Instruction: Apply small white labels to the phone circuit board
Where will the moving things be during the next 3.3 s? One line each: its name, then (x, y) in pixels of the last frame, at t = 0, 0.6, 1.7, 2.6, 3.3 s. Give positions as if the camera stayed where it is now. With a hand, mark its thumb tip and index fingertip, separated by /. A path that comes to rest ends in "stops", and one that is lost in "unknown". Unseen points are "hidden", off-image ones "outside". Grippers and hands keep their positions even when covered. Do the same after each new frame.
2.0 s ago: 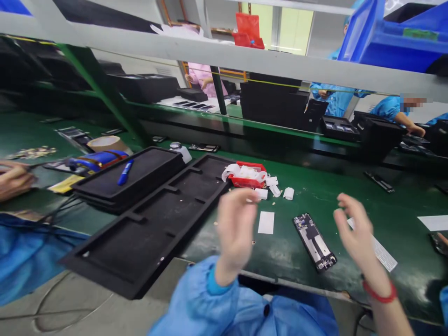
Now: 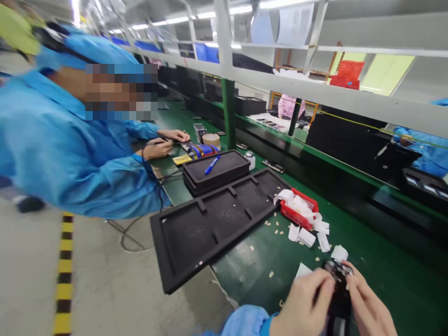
open black phone with circuit board: (337, 299) (294, 298) (338, 309) (349, 307) (351, 311)
left hand: (333, 281)/(337, 298) (289, 260)/(288, 244) (322, 290)/(320, 268) (331, 294)/(331, 266) (334, 283)/(333, 259)

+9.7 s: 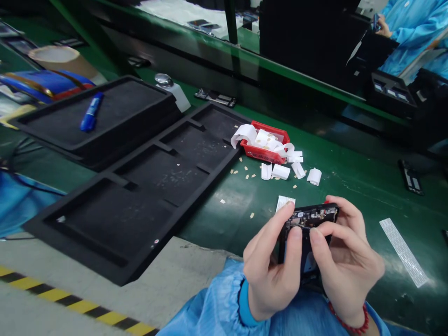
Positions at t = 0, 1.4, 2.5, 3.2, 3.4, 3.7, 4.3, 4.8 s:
open black phone with circuit board: (308, 245) (307, 241) (286, 234) (297, 238) (300, 239) (304, 240) (306, 232) (304, 233)
small white label sheet: (285, 204) hidden (298, 231) (313, 231) (313, 228) (314, 228) (313, 232) (312, 232)
left hand: (292, 232)/(290, 206) (289, 216)/(286, 188) (298, 218)/(303, 223) unknown
right hand: (310, 229)/(310, 238) (309, 213)/(324, 226) (313, 219)/(311, 226) (321, 219)/(316, 222) (327, 219)/(325, 225) (336, 217)/(335, 225) (326, 219)/(325, 228) (326, 221)/(321, 224)

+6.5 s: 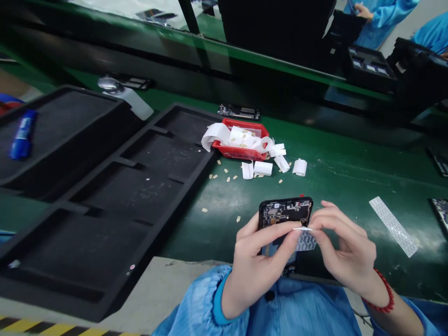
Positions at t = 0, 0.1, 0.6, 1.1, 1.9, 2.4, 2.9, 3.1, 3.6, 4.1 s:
open black phone with circuit board: (282, 235) (281, 235) (283, 235) (281, 234) (278, 234) (278, 235) (254, 225) (251, 247) (268, 258) (275, 223)
small white label sheet: (305, 239) (304, 238) (303, 235) (300, 233) (297, 233) (298, 233) (275, 214) stops
left hand: (295, 227)/(305, 227) (293, 226)/(304, 227) (296, 227)/(303, 227) (292, 222)/(301, 225) (288, 217)/(294, 221) (289, 217)/(295, 221) (264, 204)/(274, 195) (254, 221)/(268, 198) (270, 232)/(272, 196) (266, 210)/(287, 218)
right hand: (313, 227)/(311, 236) (313, 227)/(311, 236) (311, 227)/(310, 235) (315, 229)/(302, 228) (304, 223)/(301, 227) (303, 223)/(297, 226) (293, 200)/(292, 208) (266, 197)/(263, 205) (267, 207)/(269, 216) (281, 209)/(281, 220)

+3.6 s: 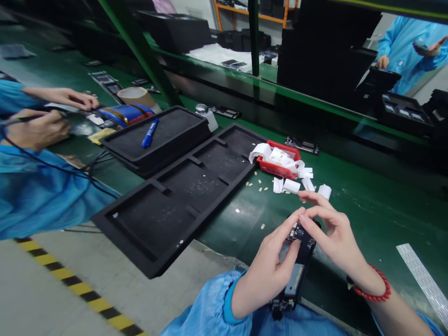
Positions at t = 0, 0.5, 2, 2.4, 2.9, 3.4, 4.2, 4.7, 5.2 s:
open black phone with circuit board: (295, 263) (302, 236) (323, 227) (310, 228) (313, 223) (318, 223) (335, 212) (341, 204) hidden
open black phone with circuit board: (302, 146) (302, 146) (302, 146) (302, 146) (302, 146) (302, 146) (302, 146) (302, 146) (337, 157)
left hand: (298, 241)/(304, 210) (295, 222)/(312, 235) (314, 241)/(325, 219) (302, 232)/(316, 218) (305, 232)/(311, 211) unknown
right hand: (301, 218)/(300, 226) (309, 224)/(308, 234) (318, 247)/(325, 262) (316, 256)/(313, 251) (305, 254)/(302, 249) (273, 213)/(273, 205) (329, 230)/(326, 236) (347, 208)/(351, 199) (359, 162)/(364, 158)

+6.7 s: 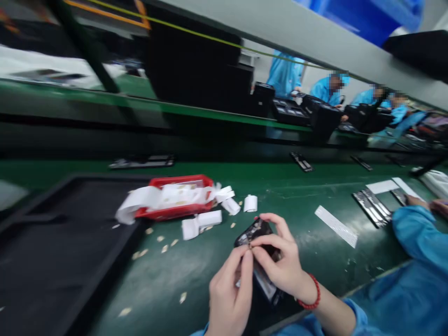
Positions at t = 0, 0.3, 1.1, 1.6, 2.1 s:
open black phone with circuit board: (260, 259) (266, 256) (212, 315) outside (180, 310)
left hand: (249, 255)/(257, 253) (249, 253)/(254, 252) (226, 258)/(235, 261) (191, 272)/(197, 249) (221, 272)/(213, 247)
right hand: (259, 248)/(252, 248) (254, 246)/(251, 245) (195, 181)/(206, 190) (182, 181)/(189, 184) (235, 273)/(236, 277)

